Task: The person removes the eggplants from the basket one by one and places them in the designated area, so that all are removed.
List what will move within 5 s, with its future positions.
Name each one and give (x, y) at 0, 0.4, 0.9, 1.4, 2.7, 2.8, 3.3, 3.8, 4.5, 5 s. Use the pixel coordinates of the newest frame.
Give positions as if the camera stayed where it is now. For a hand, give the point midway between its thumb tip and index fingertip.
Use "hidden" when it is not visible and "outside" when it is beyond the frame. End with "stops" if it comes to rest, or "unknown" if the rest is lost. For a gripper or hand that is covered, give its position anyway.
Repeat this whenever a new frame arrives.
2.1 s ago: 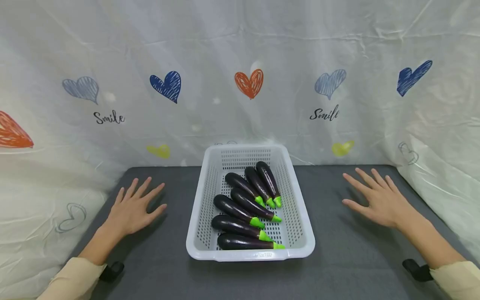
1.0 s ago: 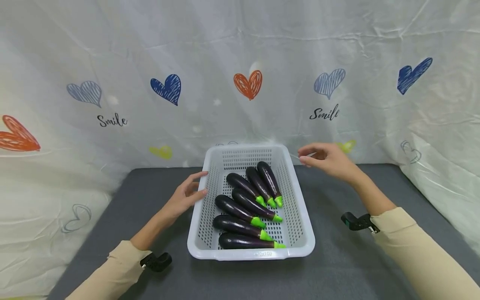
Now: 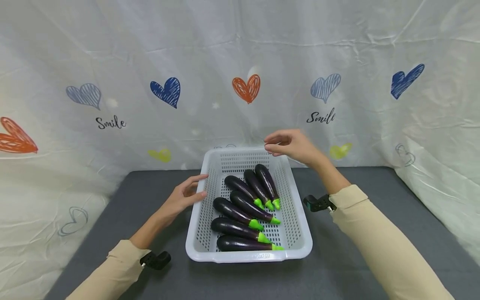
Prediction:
purple eggplant with green stem: (242, 190) (242, 190) (242, 190) (242, 190) (242, 190) (242, 190) (242, 190) (243, 188) (240, 186) (238, 177)
right hand: (264, 146) (254, 149) (247, 154) (245, 157) (225, 168) (224, 168) (220, 174) (223, 181) (221, 173) (223, 161)

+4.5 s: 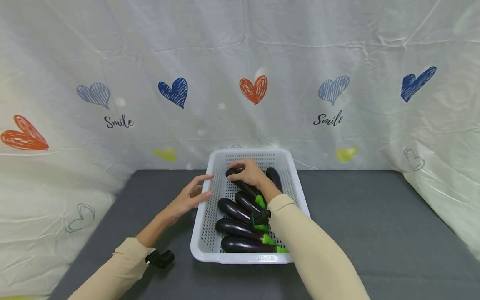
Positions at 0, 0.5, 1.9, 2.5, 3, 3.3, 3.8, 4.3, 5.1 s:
purple eggplant with green stem: (245, 187) (244, 178) (252, 161) (264, 158) (277, 158) (282, 159) (288, 160) (305, 164) (326, 173)
right hand: (226, 173) (228, 162) (242, 144) (255, 143) (268, 141) (273, 142) (281, 146) (299, 148) (319, 156)

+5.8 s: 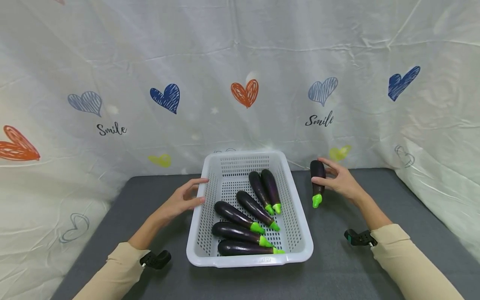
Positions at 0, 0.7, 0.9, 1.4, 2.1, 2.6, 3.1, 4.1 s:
purple eggplant with green stem: (318, 182) (309, 187) (308, 189) (308, 188) (306, 187) (303, 188) stops
right hand: (315, 168) (306, 175) (305, 175) (304, 176) (304, 177) (307, 177) (311, 175) (303, 170)

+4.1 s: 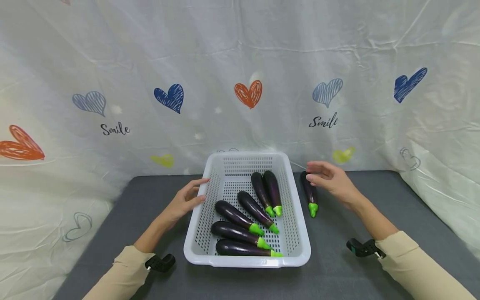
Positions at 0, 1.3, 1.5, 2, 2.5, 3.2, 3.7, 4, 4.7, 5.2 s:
right hand: (307, 172) (284, 167) (280, 165) (272, 161) (259, 162) (246, 157) (237, 160) (237, 161) (236, 168) (236, 170)

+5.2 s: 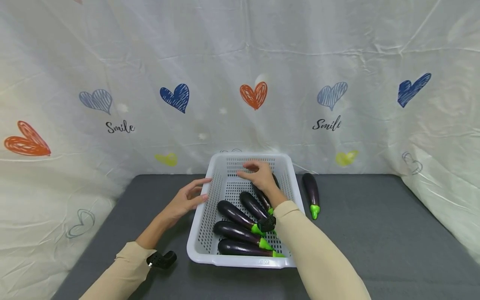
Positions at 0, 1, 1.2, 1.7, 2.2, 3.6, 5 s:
purple eggplant with green stem: (262, 196) (258, 197) (258, 198) (257, 197) (254, 194) (253, 192) (261, 176)
right hand: (239, 171) (238, 180) (238, 181) (239, 183) (237, 175) (236, 171) (248, 157)

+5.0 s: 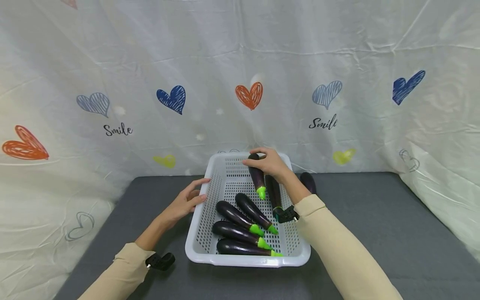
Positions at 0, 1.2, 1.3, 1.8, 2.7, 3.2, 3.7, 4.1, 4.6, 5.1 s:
purple eggplant with green stem: (257, 175) (267, 169) (267, 168) (277, 162) (300, 163) (317, 169) (330, 178) (333, 184) (334, 189) (332, 192)
right hand: (245, 157) (256, 151) (256, 151) (266, 145) (290, 144) (309, 149) (326, 159) (329, 164) (329, 171) (326, 174)

